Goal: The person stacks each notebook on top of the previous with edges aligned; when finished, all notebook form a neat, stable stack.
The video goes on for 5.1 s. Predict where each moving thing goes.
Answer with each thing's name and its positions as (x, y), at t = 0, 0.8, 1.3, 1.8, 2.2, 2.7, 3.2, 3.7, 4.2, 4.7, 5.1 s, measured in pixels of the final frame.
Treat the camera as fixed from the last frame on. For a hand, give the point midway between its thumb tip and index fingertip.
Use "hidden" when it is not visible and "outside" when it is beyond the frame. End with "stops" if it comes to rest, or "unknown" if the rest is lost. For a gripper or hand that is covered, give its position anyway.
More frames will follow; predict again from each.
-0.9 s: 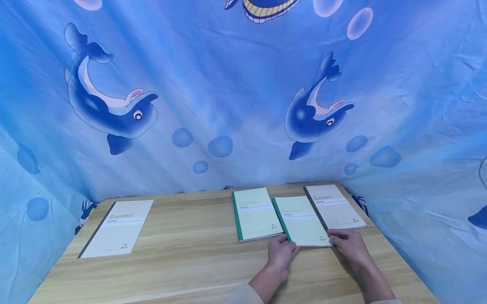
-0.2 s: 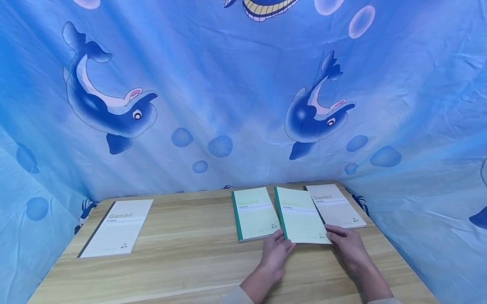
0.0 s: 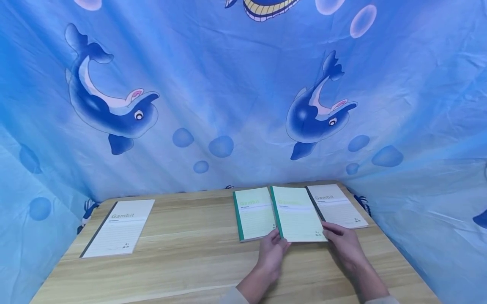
light green notebook with green spine: (298, 213) (265, 204) (259, 209) (258, 211) stops
left hand: (282, 236) (246, 226) (239, 231) (238, 231) (236, 232) (233, 232) (233, 231) (233, 231) (212, 223) (139, 215) (102, 223)
right hand: (321, 228) (287, 216) (279, 219) (278, 221) (277, 222) (277, 223) (276, 223) (276, 223) (277, 213) (236, 204) (185, 217)

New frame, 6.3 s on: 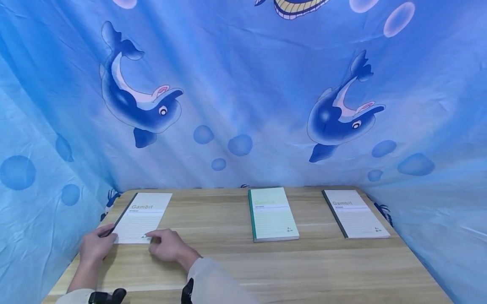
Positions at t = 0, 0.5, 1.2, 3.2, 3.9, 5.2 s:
white notebook with dark gray spine: (142, 217) (144, 219) (144, 221) (147, 217) (161, 210) (238, 202)
right hand: (140, 246) (145, 241) (153, 238) (160, 229) (177, 222) (258, 212)

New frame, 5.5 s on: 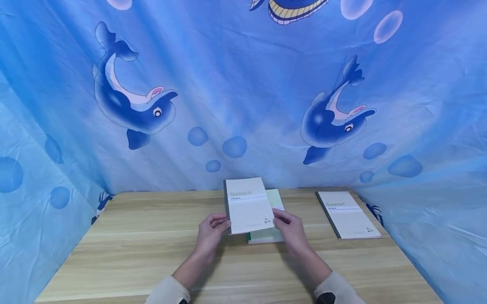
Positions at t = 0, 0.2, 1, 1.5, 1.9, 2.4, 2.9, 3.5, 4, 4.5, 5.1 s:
white notebook with dark gray spine: (248, 204) (258, 207) (268, 212) stops
left hand: (223, 221) (233, 223) (245, 229) (246, 231) (245, 231) (244, 231) (244, 230) (246, 230) (259, 222) (307, 237) (326, 231)
right hand: (269, 215) (278, 218) (289, 223) (288, 226) (288, 227) (288, 228) (288, 229) (290, 228) (332, 213) (377, 225) (375, 226)

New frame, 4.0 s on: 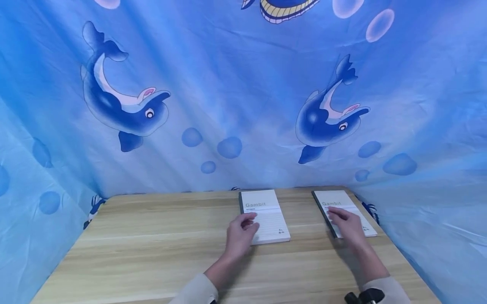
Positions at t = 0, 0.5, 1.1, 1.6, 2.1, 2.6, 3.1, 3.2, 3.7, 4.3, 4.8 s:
white notebook with dark gray spine: (342, 212) (342, 212) (341, 212) (342, 212) (341, 211) (338, 213) (335, 213) (335, 214) (335, 213) (336, 207) (330, 203)
left hand: (255, 223) (303, 237) (322, 231) (328, 231) (331, 233) (330, 232) (326, 229) (326, 228) (325, 228) (325, 221) (316, 219)
right hand: (328, 213) (373, 223) (371, 225) (372, 226) (371, 226) (368, 227) (364, 228) (363, 228) (362, 229) (359, 225) (352, 220)

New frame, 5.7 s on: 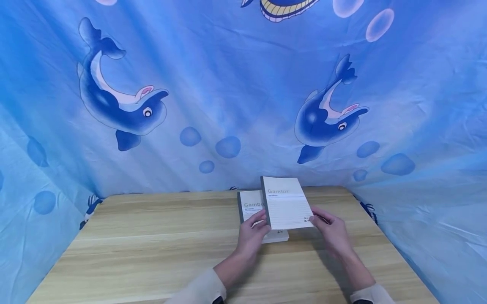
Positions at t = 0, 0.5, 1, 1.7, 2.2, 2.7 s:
white notebook with dark gray spine: (286, 202) (270, 207) (263, 212) stops
left hand: (265, 222) (247, 226) (239, 231) (237, 235) stops
right hand: (309, 213) (290, 218) (282, 220) (282, 223) stops

